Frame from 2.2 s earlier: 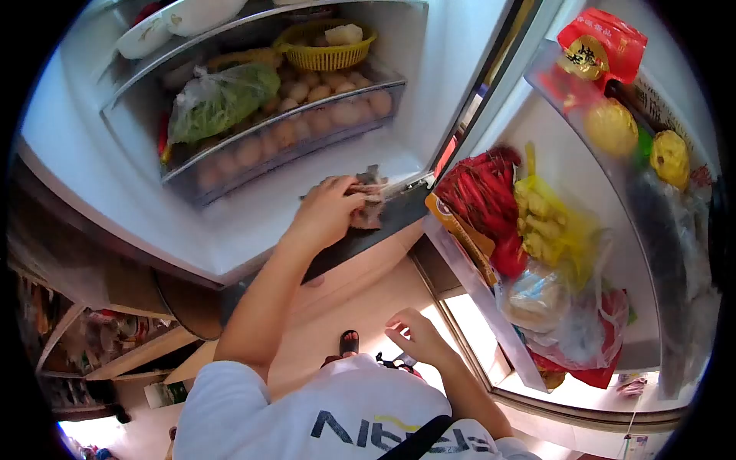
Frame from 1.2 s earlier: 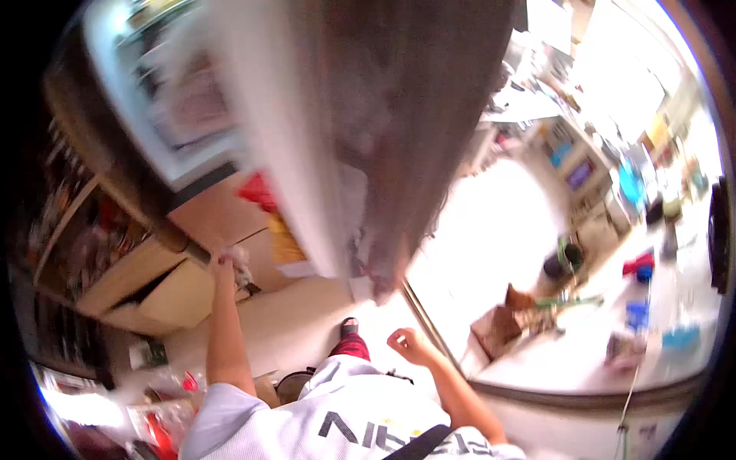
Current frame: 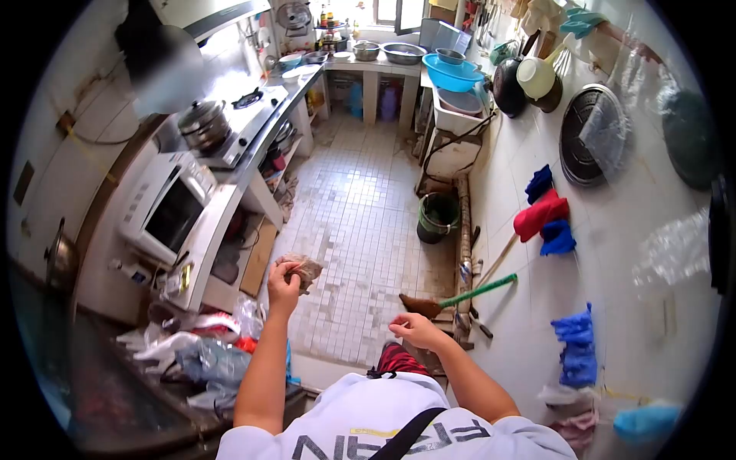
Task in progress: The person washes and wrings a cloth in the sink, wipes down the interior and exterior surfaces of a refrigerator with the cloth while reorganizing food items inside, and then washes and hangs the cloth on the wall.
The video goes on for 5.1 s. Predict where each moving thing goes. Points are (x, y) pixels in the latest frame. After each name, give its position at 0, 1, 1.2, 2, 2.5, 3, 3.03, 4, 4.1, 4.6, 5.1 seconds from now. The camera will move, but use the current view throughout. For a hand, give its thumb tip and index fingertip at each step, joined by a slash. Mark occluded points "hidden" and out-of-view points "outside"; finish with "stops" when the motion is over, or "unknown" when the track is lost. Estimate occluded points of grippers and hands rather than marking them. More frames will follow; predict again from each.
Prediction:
brownish patterned cleaning cloth: (301, 270) (374, 95) (412, 81) (459, 81) (459, 81) (454, 83) (455, 83) (464, 103) (467, 103) (480, 106) (482, 112)
left hand: (294, 274)/(296, 266) (370, 95)/(372, 93) (408, 82)/(410, 80) (454, 82)/(458, 82) (456, 83)/(457, 82) (452, 84)/(456, 83) (452, 84)/(456, 83) (464, 105)/(465, 109) (467, 107)/(469, 111) (484, 100)/(484, 103) (484, 107)/(484, 110)
right hand: (390, 330)/(391, 329) (416, 126)/(417, 131) (431, 117)/(431, 120) (458, 99)/(457, 101) (458, 93)/(460, 98) (455, 96)/(459, 101) (455, 96)/(458, 99) (470, 98)/(470, 101) (471, 95)/(471, 96) (484, 108)/(483, 107) (488, 113)/(484, 113)

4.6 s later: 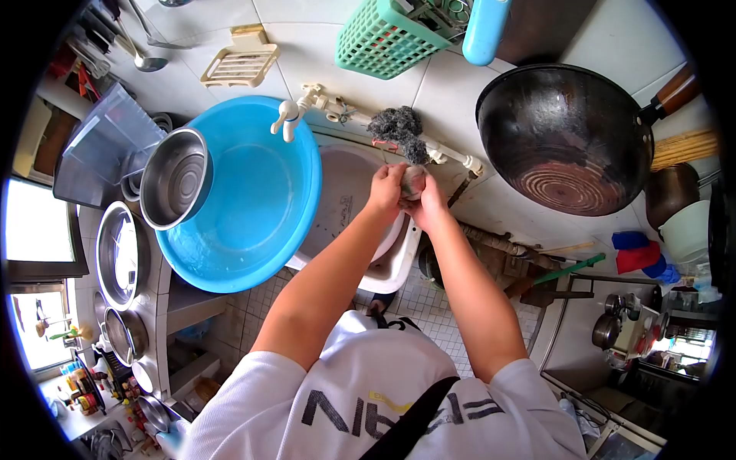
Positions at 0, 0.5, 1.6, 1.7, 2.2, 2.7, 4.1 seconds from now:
brownish patterned cleaning cloth: (413, 182) (419, 182) (414, 177) (407, 191) (341, 214) (352, 228) (413, 170)
left hand: (403, 163)/(407, 165) (417, 171)/(409, 169) (408, 178)/(407, 172) (394, 180)/(396, 174) (341, 217)/(338, 209) (346, 213)/(351, 210) (416, 172)/(409, 160)
right hand: (422, 175)/(405, 171) (424, 168)/(411, 172) (421, 166)/(409, 177) (414, 167)/(403, 179) (346, 206)/(347, 203) (356, 202)/(358, 202) (423, 158)/(404, 167)

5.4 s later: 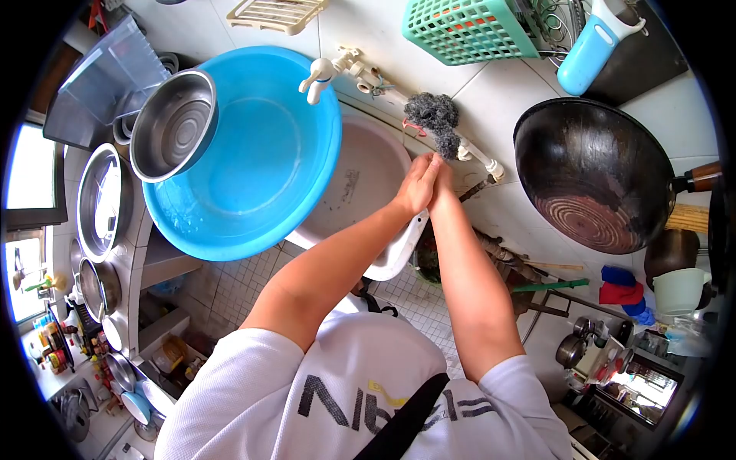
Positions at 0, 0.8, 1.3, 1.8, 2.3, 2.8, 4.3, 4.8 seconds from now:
brownish patterned cleaning cloth: hidden (420, 205) (451, 216) (432, 210) (426, 202) (425, 210) (421, 240) (419, 215)
left hand: (436, 158)/(430, 153) (421, 201)/(417, 190) (448, 184)/(451, 181) (466, 190)/(454, 185) (480, 161)/(465, 157) (400, 172)/(377, 159) (433, 268)/(420, 245) (405, 182)/(418, 180)
right hand: (425, 156)/(415, 157) (431, 197)/(441, 201) (452, 249)/(477, 207) (415, 253)/(440, 219) (411, 251)/(433, 209) (451, 238)/(462, 217) (439, 230)/(442, 215) (405, 231)/(407, 206)

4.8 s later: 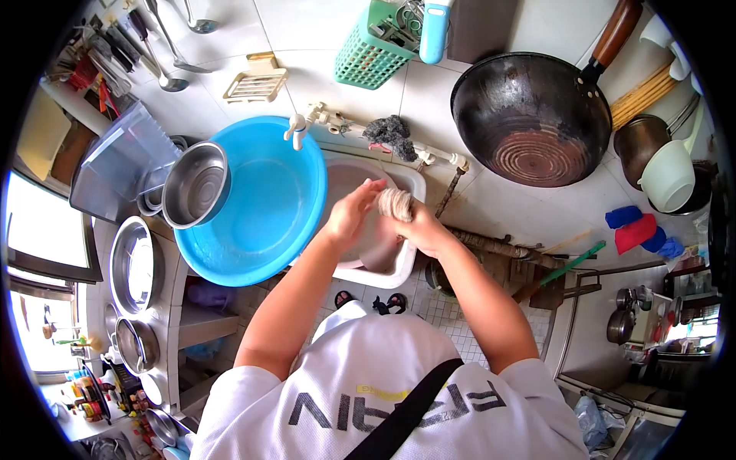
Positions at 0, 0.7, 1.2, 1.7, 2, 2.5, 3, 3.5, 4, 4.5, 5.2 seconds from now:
brownish patterned cleaning cloth: (393, 207) (400, 211) hidden hidden hidden (500, 246) (604, 327) (628, 364) (652, 355) (671, 355) (675, 369)
left hand: (372, 183)/(386, 182) (413, 212)/(407, 209) (407, 194)/(402, 184) (407, 191)/(405, 183) (407, 198)/(407, 188) (505, 253)/(500, 242) (595, 322)/(603, 319) (639, 346)/(639, 350) (663, 344)/(660, 349) (676, 346)/(673, 355) (674, 372)/(671, 377)
right hand: (384, 220)/(383, 204) (405, 192)/(398, 183) (416, 189)/(413, 177) (409, 202)/(410, 191) (407, 206)/(414, 187) (511, 242)/(509, 240) (605, 343)/(603, 343) (621, 383)/(621, 386) (652, 361)/(648, 363) (673, 356)/(675, 351) (678, 369)/(675, 372)

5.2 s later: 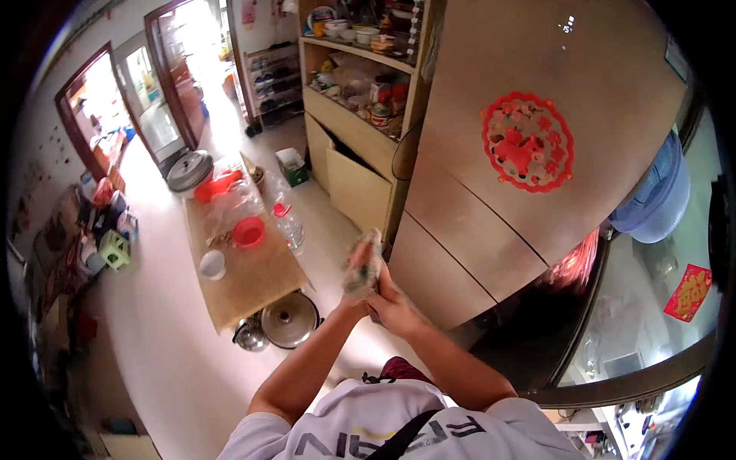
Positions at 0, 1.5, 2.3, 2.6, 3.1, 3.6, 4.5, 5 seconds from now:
brownish patterned cleaning cloth: (363, 267) (444, 97) (414, 161) (377, 218) (454, 290) (452, 400) (481, 155) (518, 196)
upper refrigerator door with shelves and red decoration: (535, 127) (535, 127) (523, 140) (502, 148) (601, 297) (611, 341) (606, 225) (606, 225)
left hand: (372, 266)/(381, 254) (451, 111)/(448, 94) (423, 154)/(419, 142) (385, 201)/(387, 182) (426, 334)/(452, 311) (413, 423)/(457, 412) (488, 166)/(487, 148) (534, 222)/(548, 202)
right hand: (373, 274)/(369, 259) (391, 238)/(392, 244) (388, 243)/(391, 245) (391, 251)/(397, 248) (428, 393)/(445, 377) outside/(526, 456) (466, 226)/(474, 222) (487, 238)/(494, 239)

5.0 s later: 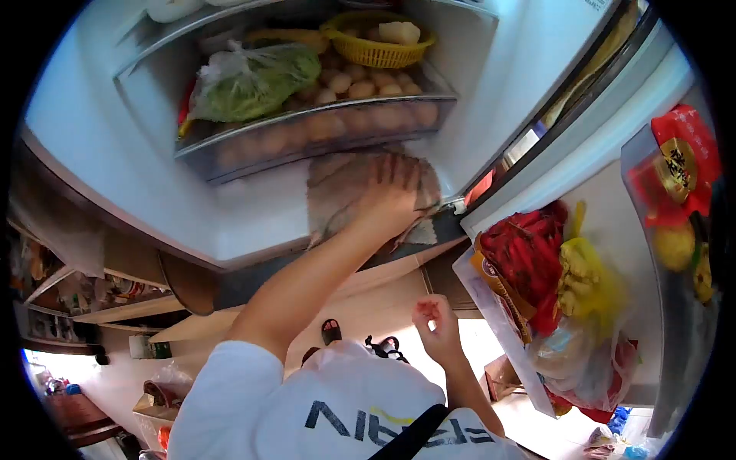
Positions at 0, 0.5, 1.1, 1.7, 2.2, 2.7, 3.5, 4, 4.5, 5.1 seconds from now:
brownish patterned cleaning cloth: (366, 198) (379, 199) (281, 225) (278, 219) (383, 185) (344, 200) (421, 189) (483, 113) (438, 189) (283, 212)
left hand: (424, 211)/(413, 164) (410, 210)/(398, 167) (290, 224)/(255, 206) (315, 219)/(285, 188) (442, 201)/(432, 156) (378, 215)/(365, 173) (406, 134)/(426, 140) (510, 158)/(493, 119) (432, 210)/(424, 179) (297, 216)/(260, 197)
right hand: (413, 316)/(418, 303) (463, 311)/(458, 297) (454, 315)/(457, 298) (442, 311)/(455, 285) (439, 309)/(452, 284) (442, 301)/(454, 284) (440, 304)/(452, 293) (437, 305)/(445, 296) (439, 297)/(454, 281) (441, 304)/(455, 281)

